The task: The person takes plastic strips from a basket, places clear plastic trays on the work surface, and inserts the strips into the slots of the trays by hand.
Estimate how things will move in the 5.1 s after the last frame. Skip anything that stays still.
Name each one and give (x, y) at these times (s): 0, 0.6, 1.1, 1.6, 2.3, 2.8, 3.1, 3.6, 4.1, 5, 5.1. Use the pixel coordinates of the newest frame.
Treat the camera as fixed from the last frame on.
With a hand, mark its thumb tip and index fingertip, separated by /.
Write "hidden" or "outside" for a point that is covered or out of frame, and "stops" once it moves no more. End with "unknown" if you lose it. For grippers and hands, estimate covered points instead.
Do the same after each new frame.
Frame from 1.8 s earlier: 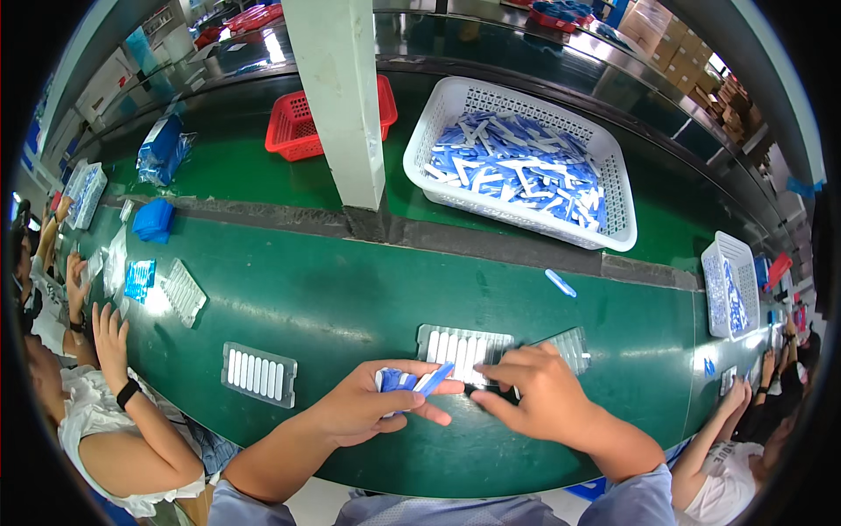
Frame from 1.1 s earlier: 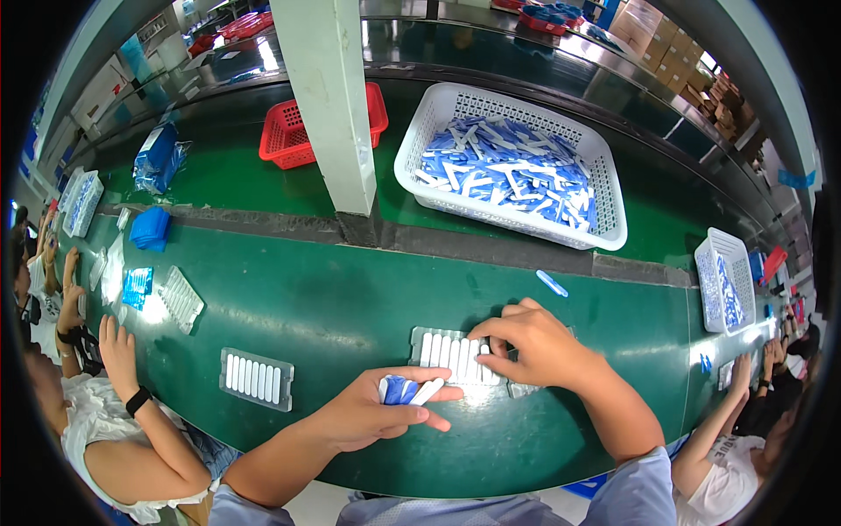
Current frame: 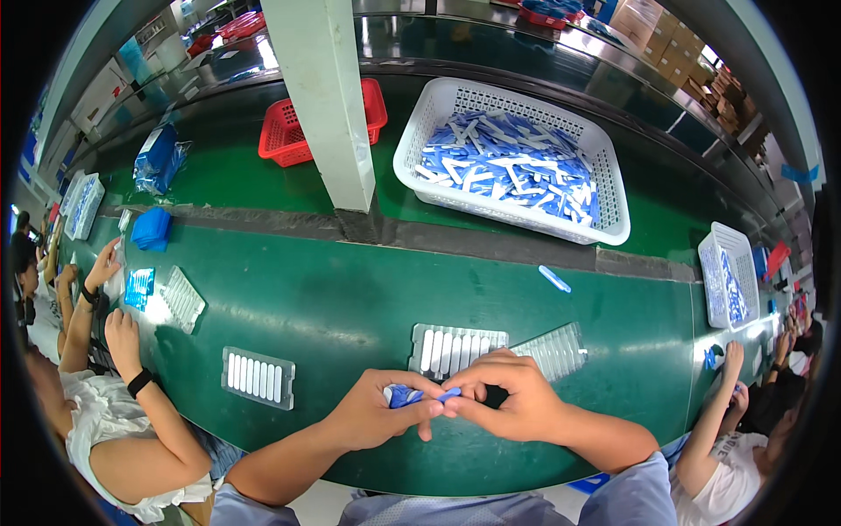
bunch of blue and white plastic strips: (403, 396) (400, 389) (387, 386) (380, 427) (370, 484) (366, 448) (346, 443) (439, 429) (394, 429) stops
clear slotted plastic tray: (457, 352) (457, 352) (457, 352) (460, 355) (398, 399) (297, 384) stops
clear slotted plastic tray: (549, 355) (549, 355) (549, 355) (549, 355) (549, 355) (549, 355) (536, 369) (496, 397) (491, 393) stops
blue and white plastic strip: (449, 393) (496, 354) (493, 358) (493, 358) hidden hidden hidden hidden hidden hidden hidden
left hand: (440, 406)/(448, 401) (434, 396)/(443, 387) (424, 391)/(425, 372) (446, 409)/(450, 376) (412, 493)/(421, 474) (398, 457)/(405, 457) (369, 443)/(383, 411) (465, 435)/(471, 404) (411, 420)/(421, 401) (414, 431)/(427, 410) (415, 431)/(428, 410)
right hand: (460, 400)/(455, 386) (520, 340)/(516, 346) (496, 354)/(484, 320) (518, 380)/(515, 344) (437, 421)/(424, 379) (327, 410)/(309, 360) (533, 390)/(529, 344) (505, 435)/(496, 399) (500, 401)/(494, 393) (482, 421)/(480, 405) (480, 426)/(478, 407)

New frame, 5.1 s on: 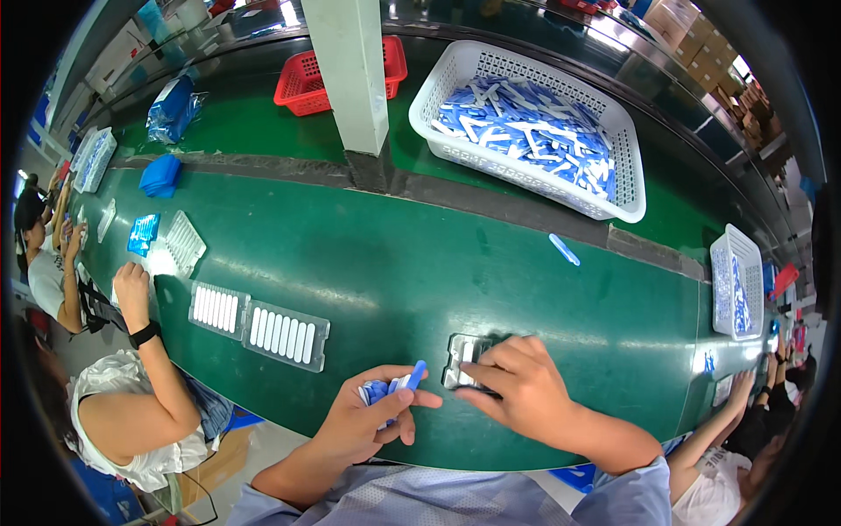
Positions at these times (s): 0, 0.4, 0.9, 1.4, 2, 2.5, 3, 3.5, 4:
bunch of blue and white plastic strips: (388, 389) (411, 399) (402, 405) (413, 405) (419, 404) (407, 392) (426, 405) (407, 392) (436, 411)
blue and white plastic strip: hidden (445, 391) (480, 356) (478, 358) (478, 358) (478, 358) hidden hidden hidden
left hand: (405, 391)/(421, 371) (433, 406)/(449, 388) (424, 421)/(445, 386) (435, 413)/(451, 380) (448, 407)/(464, 404) (433, 397)/(446, 392) (450, 410)/(467, 390) (431, 395)/(446, 377) (459, 411)/(479, 392)
right hand: (473, 394)/(473, 373) (474, 401)/(473, 368) (485, 362)/(483, 340) (467, 414)/(461, 400) (464, 403)/(458, 389) (511, 371)/(511, 355) (481, 404)/(483, 381) (505, 397)/(511, 373) (488, 407)/(488, 390)

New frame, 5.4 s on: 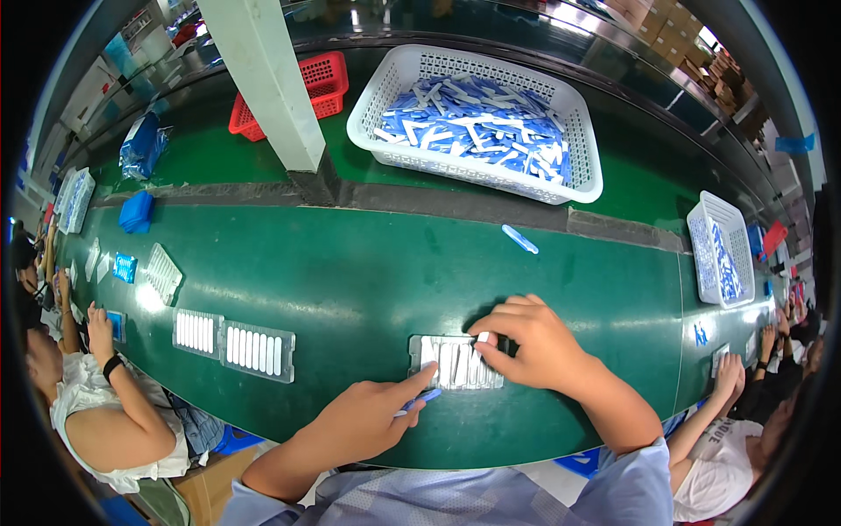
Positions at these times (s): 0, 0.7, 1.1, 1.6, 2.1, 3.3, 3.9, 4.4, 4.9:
bunch of blue and white plastic strips: (417, 401) (383, 388) (401, 400) (435, 478) (431, 518) (394, 404) (396, 377) (398, 353) (412, 359)
blue and white plastic strip: hidden (414, 383) (468, 356) (468, 373) (468, 360) hidden hidden hidden hidden
left hand: (421, 409)/(438, 370) (406, 392)/(421, 384) (432, 403)/(446, 398) (449, 489)/(467, 490) outside (420, 419)/(437, 400) (405, 398)/(444, 367) (427, 367)/(449, 338) (438, 375)/(459, 364)
right hand: (487, 351)/(481, 339) (477, 401)/(465, 364) (490, 358)/(489, 355) (481, 389)/(493, 382) (461, 404)/(469, 379) (528, 341)/(522, 347) (514, 335)/(517, 336) (489, 358)/(476, 318) (455, 357)/(448, 339)

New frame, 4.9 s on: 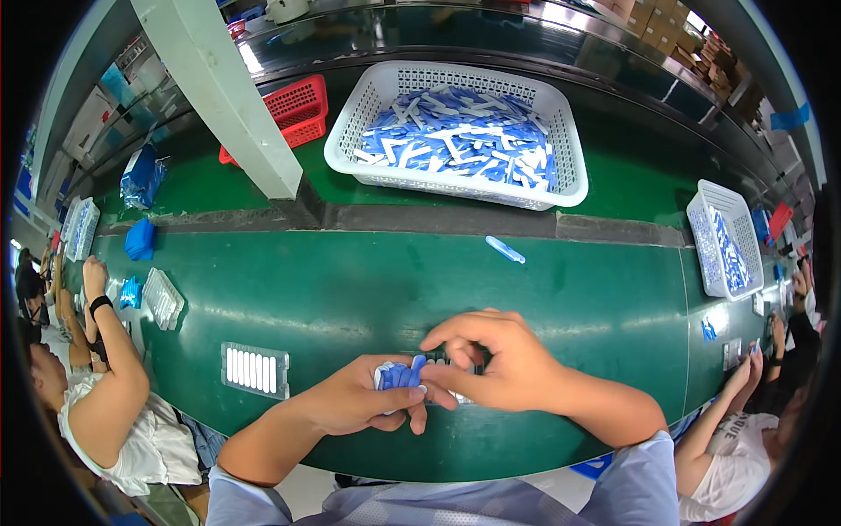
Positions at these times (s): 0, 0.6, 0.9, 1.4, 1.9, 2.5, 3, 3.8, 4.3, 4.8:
bunch of blue and white plastic strips: (398, 376) (365, 351) (366, 357) (360, 360) (394, 392) (444, 415) (476, 479) (409, 472) hidden hidden
clear slotted plastic tray: (447, 375) (447, 375) (447, 375) (447, 375) (447, 375) (447, 378) (417, 384) (208, 375) (214, 369) (214, 369)
clear slotted plastic tray: hidden hidden hidden hidden hidden hidden hidden (145, 308) (168, 298) (233, 268)
blue and white plastic strip: (418, 366) (496, 300) (509, 301) (519, 309) (485, 375) hidden hidden hidden hidden hidden
left hand: (424, 392)/(448, 380) (382, 351)/(405, 338) (381, 342)/(407, 347) (389, 361)/(400, 374) (421, 385)/(426, 373) (443, 409)/(445, 391) (470, 466)/(476, 456) (418, 449)/(428, 434) (170, 287)/(148, 311) (245, 302)/(220, 293)
right hand: (440, 374)/(431, 357) (524, 277)/(523, 294) (539, 279)/(537, 293) (542, 288)/(540, 297) (491, 370)/(480, 342) (489, 366)/(484, 329) (474, 412)/(459, 360) (262, 392)/(243, 339) (414, 372)/(399, 341) (410, 362)/(398, 330)

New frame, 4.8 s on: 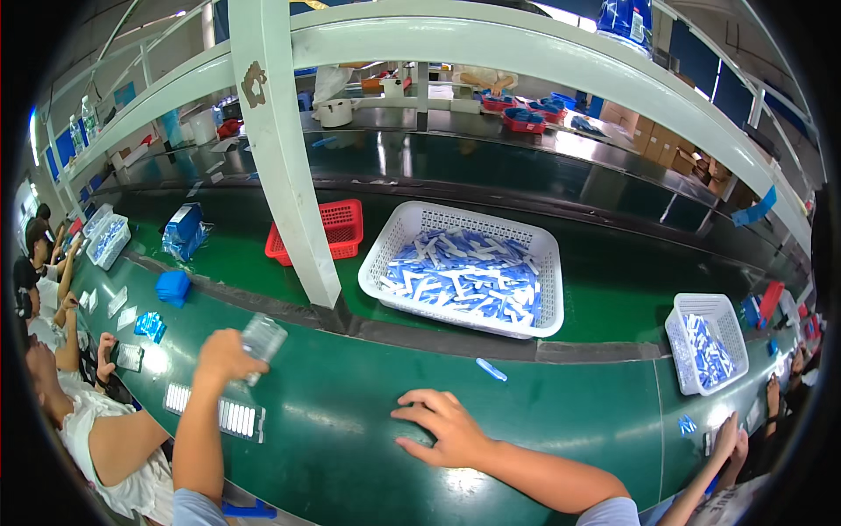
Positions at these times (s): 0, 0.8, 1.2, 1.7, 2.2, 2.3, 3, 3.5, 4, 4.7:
bunch of blue and white plastic strips: hidden (297, 420) (336, 449) (320, 464) (446, 513) (420, 507) (428, 409) (396, 447) (361, 420) (352, 448)
clear slotted plastic tray: (261, 342) (322, 419) (352, 444) (353, 470) (476, 498) (500, 498) (510, 501) (480, 471) (496, 442) (496, 442)
clear slotted plastic tray: (259, 348) (401, 456) (421, 449) (422, 447) (425, 411) (425, 411) (431, 422) (415, 461) (412, 443) (412, 443)
left hand: (265, 372)/(243, 358) (316, 445)/(314, 400) (345, 473)/(344, 428) (350, 491)/(329, 453) (455, 522)/(429, 507) (434, 508)/(419, 492) (407, 419)/(448, 399) (405, 484)/(398, 435) (394, 441)/(392, 427) (360, 453)/(381, 454)
right hand: (404, 445)/(398, 418) (423, 479)/(422, 427) (457, 467)/(435, 424) (468, 454)/(434, 411) (470, 433)/(461, 367) (481, 453)/(477, 389) (511, 505)/(520, 483) (478, 465)/(484, 449) (521, 419)/(523, 415) (375, 514)/(368, 500)

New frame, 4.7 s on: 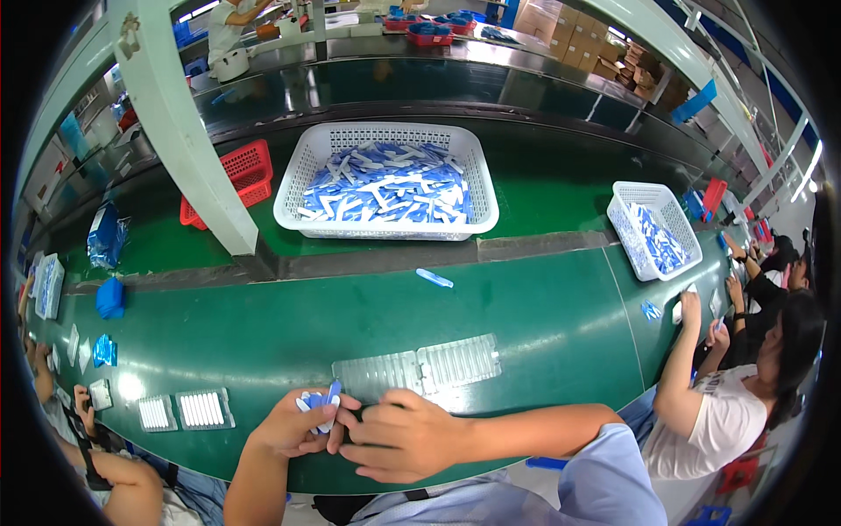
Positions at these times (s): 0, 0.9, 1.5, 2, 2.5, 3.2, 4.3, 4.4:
bunch of blue and white plastic strips: (319, 402) (337, 455) (323, 427) (302, 420) (306, 424) (309, 422) stops
left hand: (329, 406)/(350, 399) (358, 453)/(376, 456) (340, 426)/(357, 414) (320, 419)/(331, 401) (323, 423)/(331, 404) (322, 421)/(335, 403) (321, 425)/(336, 399) (328, 428)/(342, 401)
right hand: (367, 468)/(353, 455) (379, 445)/(373, 440) (372, 379)/(371, 378) (375, 364)/(367, 358) (370, 366)/(369, 357) (363, 380)/(341, 346) (376, 413)/(373, 396) (372, 406)/(367, 387)

